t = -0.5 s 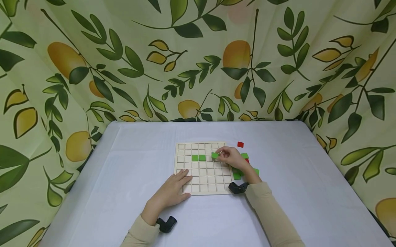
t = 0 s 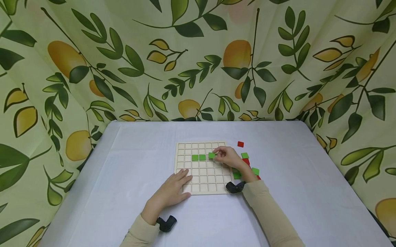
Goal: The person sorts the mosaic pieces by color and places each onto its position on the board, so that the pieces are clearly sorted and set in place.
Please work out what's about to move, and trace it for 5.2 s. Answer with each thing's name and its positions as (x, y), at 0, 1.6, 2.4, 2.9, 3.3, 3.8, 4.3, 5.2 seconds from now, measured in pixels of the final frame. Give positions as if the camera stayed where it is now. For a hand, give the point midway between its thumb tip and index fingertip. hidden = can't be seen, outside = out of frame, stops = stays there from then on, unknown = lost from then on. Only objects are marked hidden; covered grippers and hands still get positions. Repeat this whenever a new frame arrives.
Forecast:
right hand: (216, 158) (213, 159) (215, 158) (220, 157) (226, 156) (234, 155) (239, 155) (248, 155)

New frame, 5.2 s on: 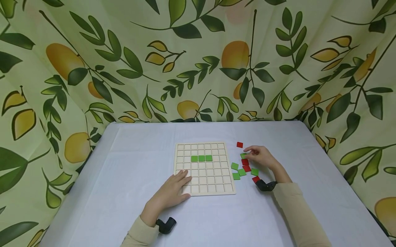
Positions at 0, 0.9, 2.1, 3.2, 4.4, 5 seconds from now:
green square tile: (243, 156) (243, 156) (244, 156) (244, 155) (235, 156) (230, 156)
right hand: (247, 155) (249, 156) (249, 157) (249, 157) (240, 158) (236, 157)

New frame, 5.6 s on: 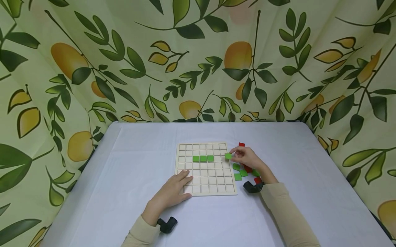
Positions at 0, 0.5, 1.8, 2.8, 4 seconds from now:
green square tile: (228, 156) (224, 157) (219, 157) stops
right hand: (233, 158) (229, 159) (223, 160) stops

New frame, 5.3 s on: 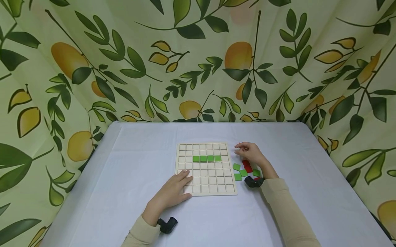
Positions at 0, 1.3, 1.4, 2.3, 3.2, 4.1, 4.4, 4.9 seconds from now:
red square tile: hidden (241, 145) (241, 145) (242, 145) (239, 147) (235, 151) (230, 155) (222, 160)
right hand: (238, 151) (246, 146) (246, 146) (246, 147) (244, 148) (239, 153) (234, 157) (226, 162)

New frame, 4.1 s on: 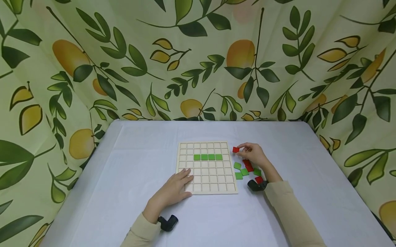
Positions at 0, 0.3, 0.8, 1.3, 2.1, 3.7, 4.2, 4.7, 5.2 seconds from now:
red square tile: (236, 150) (231, 154) (223, 158) (214, 162) (204, 163) (198, 164) stops
right hand: (240, 152) (235, 156) (227, 160) (219, 165) (207, 166) (202, 165) (202, 165) (204, 166) (212, 166)

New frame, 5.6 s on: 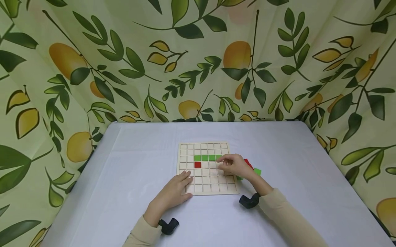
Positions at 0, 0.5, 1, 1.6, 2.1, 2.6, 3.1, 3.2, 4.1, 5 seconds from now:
right hand: (220, 167) (233, 166) (241, 163) (248, 161) (249, 162) (249, 161) stops

